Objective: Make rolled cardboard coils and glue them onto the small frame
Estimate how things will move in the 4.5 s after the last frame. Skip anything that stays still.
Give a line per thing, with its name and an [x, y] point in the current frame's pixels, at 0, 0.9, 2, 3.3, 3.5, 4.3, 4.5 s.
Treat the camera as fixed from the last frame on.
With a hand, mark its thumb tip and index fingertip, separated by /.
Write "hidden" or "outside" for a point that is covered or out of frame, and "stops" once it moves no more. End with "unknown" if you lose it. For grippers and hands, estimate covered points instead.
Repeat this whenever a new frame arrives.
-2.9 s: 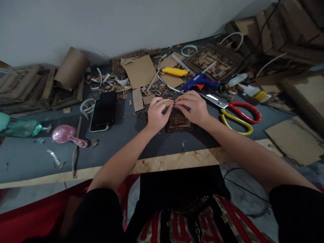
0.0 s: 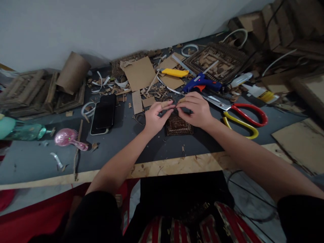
small rolled cardboard strip: [176, 106] [173, 109] [170, 114] hidden hidden [176, 112] [175, 112]
left hand: [174, 110]/[172, 102] [174, 111]/[159, 110] [177, 115]/[161, 106] [183, 134]/[172, 109] [182, 127]/[169, 107] [176, 113]/[174, 112] [176, 113]/[174, 113]
right hand: [179, 108]/[175, 110] [176, 109]/[172, 110] [174, 114]/[170, 116] [172, 128]/[172, 129] [172, 121]/[171, 123] [175, 111]/[174, 114] [175, 111]/[175, 114]

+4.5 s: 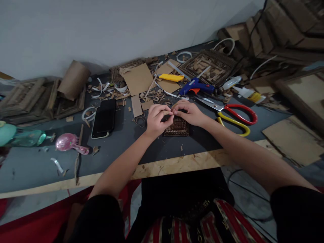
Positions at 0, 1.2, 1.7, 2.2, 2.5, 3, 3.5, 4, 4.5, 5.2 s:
left hand: [174, 114]/[172, 114] [173, 114]/[169, 118] [171, 114]/[171, 115] [170, 113]/[168, 112] [170, 112]/[167, 112] [168, 113]/[168, 113] [169, 115]/[169, 117] [170, 114]/[169, 115] [172, 114]/[170, 115] [169, 109]/[167, 107]
right hand: [173, 112]/[173, 116] [172, 113]/[173, 115] [172, 113]/[173, 115] [171, 114]/[171, 115] [175, 110]/[174, 112] [172, 112]/[172, 115] [172, 116]/[173, 117] [170, 115]/[173, 117] [173, 112]/[174, 115] [193, 89]/[199, 77]

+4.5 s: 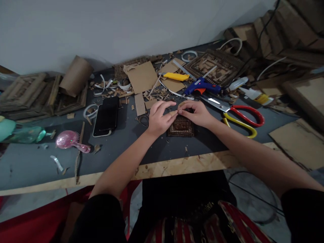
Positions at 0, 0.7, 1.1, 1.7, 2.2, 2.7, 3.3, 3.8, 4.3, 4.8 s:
small rolled cardboard strip: [178, 112] [175, 107] [173, 106] stops
blue hot glue gun: [200, 86] [200, 86] [200, 84] [205, 77] [206, 80] [195, 88] stops
left hand: [177, 113]/[174, 115] [174, 108]/[171, 107] [173, 107]/[170, 105] [170, 105]/[167, 103] stops
right hand: [178, 111]/[179, 115] [199, 88]/[205, 76] [194, 92]/[205, 86] [199, 88]/[206, 76] [199, 90]/[206, 77] [193, 96]/[198, 84] [191, 97]/[194, 87] stops

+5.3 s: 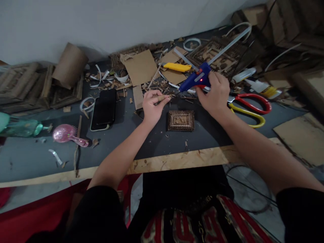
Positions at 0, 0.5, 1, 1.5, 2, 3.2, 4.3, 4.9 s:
small rolled cardboard strip: [171, 97] [178, 104] [180, 107] [180, 109] [180, 109] [175, 101] stops
blue hot glue gun: [197, 77] [210, 73] stops
left hand: [170, 97]/[168, 96] [176, 103]/[174, 101] [178, 107]/[177, 104] [179, 109]/[177, 107] [180, 111]/[177, 108] [174, 101]/[171, 98] [175, 101]/[172, 99] [176, 102]/[174, 100]
right hand: [196, 88]/[202, 73] [191, 89]/[191, 84] [179, 109]/[178, 109] [179, 112]/[179, 110] [180, 111]/[179, 112] [183, 103]/[179, 106] [181, 107]/[174, 105] [181, 107]/[174, 104]

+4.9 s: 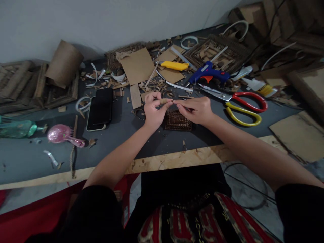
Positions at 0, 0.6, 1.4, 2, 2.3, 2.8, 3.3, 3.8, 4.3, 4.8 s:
right hand: [178, 105]/[171, 103] [179, 106]/[172, 104] [180, 106]/[173, 105] [179, 106]/[174, 104] [182, 104]/[178, 104] [183, 94]/[182, 99] [174, 104]/[175, 106] [174, 104]/[176, 108] [174, 104]/[175, 107] [176, 100]/[177, 103]

